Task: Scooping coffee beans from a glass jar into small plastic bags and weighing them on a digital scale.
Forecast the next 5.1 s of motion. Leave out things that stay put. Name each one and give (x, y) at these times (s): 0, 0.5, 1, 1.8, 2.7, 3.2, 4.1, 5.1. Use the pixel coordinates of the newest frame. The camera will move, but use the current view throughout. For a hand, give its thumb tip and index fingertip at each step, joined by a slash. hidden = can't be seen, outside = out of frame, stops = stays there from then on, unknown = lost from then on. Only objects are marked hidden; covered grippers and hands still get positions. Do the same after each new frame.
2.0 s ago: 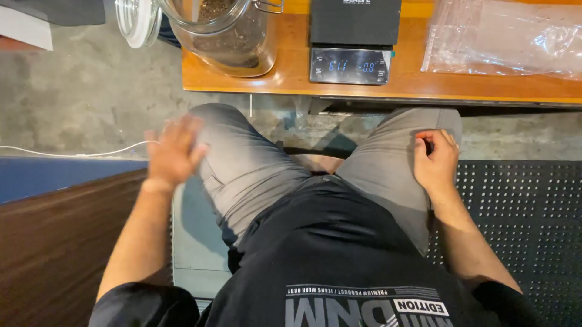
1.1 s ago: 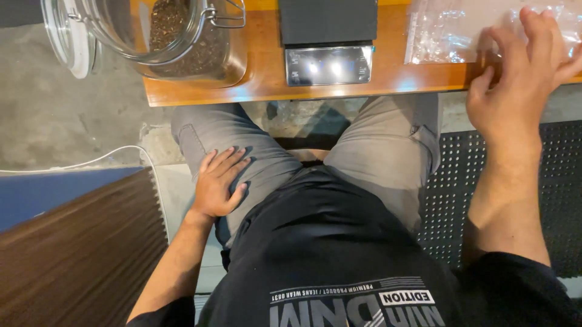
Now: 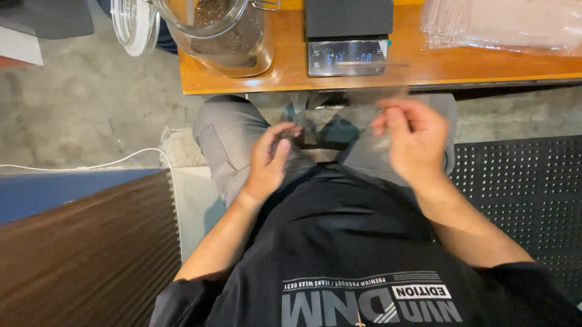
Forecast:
small clear plastic bag: (375, 114) (282, 113) (275, 105) (310, 85) (238, 133) (184, 127) (96, 25) (90, 18)
long metal spoon: hidden hidden hidden hidden outside (187, 1) outside outside
left hand: (287, 139)/(294, 125) (275, 115)/(283, 110) (275, 111)/(278, 107) (320, 146)/(318, 131) (252, 117)/(241, 125) (201, 122)/(191, 128) (85, 37)/(75, 26) (78, 2)/outside
right hand: (390, 108)/(381, 105) (325, 152)/(323, 150) (327, 154)/(326, 147) (348, 132)/(347, 130) outside outside outside outside

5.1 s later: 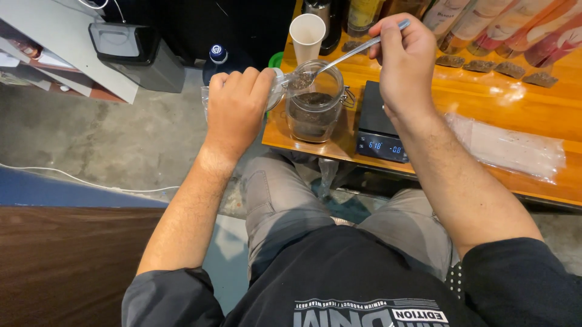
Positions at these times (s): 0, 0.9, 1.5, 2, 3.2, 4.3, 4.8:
small clear plastic bag: (259, 89) (268, 84) (248, 69) (271, 79) (275, 82) (261, 77) (246, 62)
long metal spoon: (348, 55) (360, 46) (350, 64) (345, 74) (381, 51) (372, 56) (322, 90)
left hand: (257, 81)/(267, 77) (258, 90)/(268, 69) (253, 83)/(242, 60) (262, 83)/(264, 70) (266, 79)/(271, 70) (244, 88)/(257, 64) (245, 74)/(238, 53)
right hand: (387, 25)/(372, 33) (408, 28)/(389, 32) (308, 91)/(311, 94) (372, 50)/(358, 57) (428, 28)/(414, 32) (415, 31)/(401, 38) (327, 74)/(322, 81)

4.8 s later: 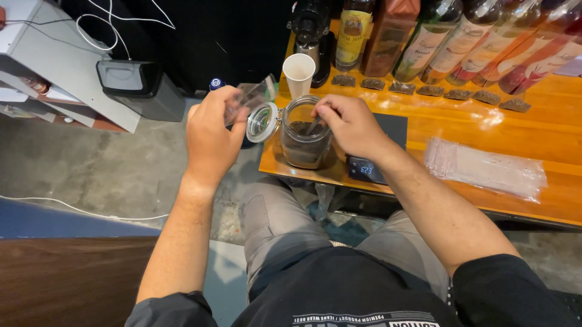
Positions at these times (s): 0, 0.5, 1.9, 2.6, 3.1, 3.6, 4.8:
small clear plastic bag: (246, 100) (262, 118) (220, 90) (263, 118) (272, 115) (252, 106) (352, 129)
long metal spoon: (315, 123) (351, 99) (313, 123) (361, 87) (337, 92) (331, 110) (325, 120)
left hand: (245, 110)/(238, 93) (253, 114)/(258, 106) (246, 102)/(229, 83) (250, 111)/(257, 110) (246, 111)/(263, 105) (260, 115)/(252, 94) (356, 165)/(345, 131)
right hand: (319, 108)/(314, 114) (383, 80)/(372, 81) (312, 113)/(311, 117) (394, 68)/(383, 71) (370, 69)/(358, 76) (342, 95)/(335, 96) (361, 158)/(362, 156)

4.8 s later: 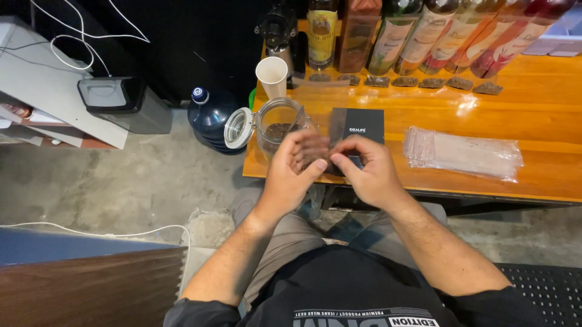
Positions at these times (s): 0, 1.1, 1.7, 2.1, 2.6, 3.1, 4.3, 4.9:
small clear plastic bag: (320, 127) (322, 126) (327, 127) (343, 131) (385, 103) (382, 107) (377, 125) (377, 125)
left hand: (326, 162)/(314, 130) (337, 172)/(332, 162) (338, 172)/(337, 165) (341, 176)/(339, 158) (330, 182)/(330, 169) (315, 199)/(321, 180) (312, 199)/(318, 185) (312, 199)/(319, 185)
right hand: (332, 155)/(333, 153) (333, 151)/(331, 152) (337, 151)/(335, 154) (339, 146)/(336, 144) (374, 122)/(364, 121) (382, 110)/(372, 102) (551, 103)/(521, 104) (448, 120)/(463, 109)

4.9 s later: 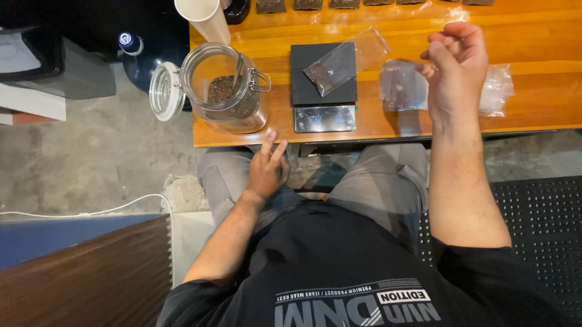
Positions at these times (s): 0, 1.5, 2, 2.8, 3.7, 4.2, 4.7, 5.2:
small clear plastic bag: (346, 62) (204, 133) (194, 142) (201, 138) (227, 149) (229, 150) (230, 144) (247, 159)
long metal spoon: (237, 74) (237, 74) (234, 76) (227, 72) (288, 77) (292, 109) (240, 125) (248, 142)
left hand: (281, 158)/(285, 143) (236, 148)/(242, 142) (204, 150)/(220, 145) (209, 151)/(216, 149) (221, 156)/(217, 159) (222, 156)/(215, 154) (228, 162)/(243, 154) (224, 164)/(260, 159)
right hand: (431, 48)/(450, 31) (208, 129)/(199, 140) (225, 62)/(227, 59) (209, 38)/(220, 62) (348, 48)/(333, 51) (353, 83)/(333, 88) (238, 101)/(236, 115) (233, 124)/(244, 132)

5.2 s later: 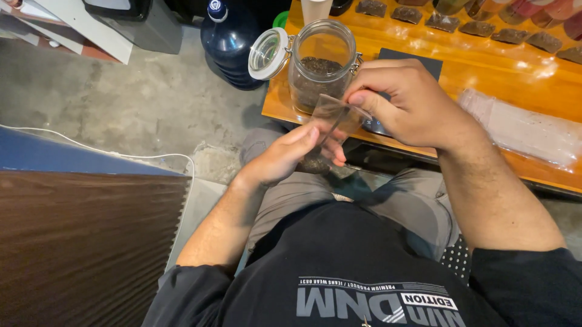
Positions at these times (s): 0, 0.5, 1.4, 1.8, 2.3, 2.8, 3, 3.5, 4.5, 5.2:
small clear plastic bag: (329, 134) (332, 141) (335, 131) (327, 134) (313, 129) (270, 109) (315, 113) (425, 109) (440, 77) (440, 77)
long metal spoon: (340, 118) (345, 126) (366, 101) (377, 83) (394, 38) (339, 52) stops
left hand: (318, 130)/(344, 137) (325, 131)/(349, 143) (322, 135)/(341, 145) (315, 135)/(325, 145) (304, 139)/(329, 142) (263, 115)/(290, 112) (299, 116)/(331, 114) (384, 166)/(392, 155) (303, 171)/(303, 162) (303, 170)/(302, 162)
right hand: (348, 93)/(350, 105) (348, 97)/(367, 113) (389, 49)/(394, 78) (410, 29)/(410, 61) outside/(454, 9) (395, 1)/(384, 9) (348, 108)/(348, 85) (416, 123)/(410, 126) (511, 107)/(515, 106) (483, 114)/(489, 112)

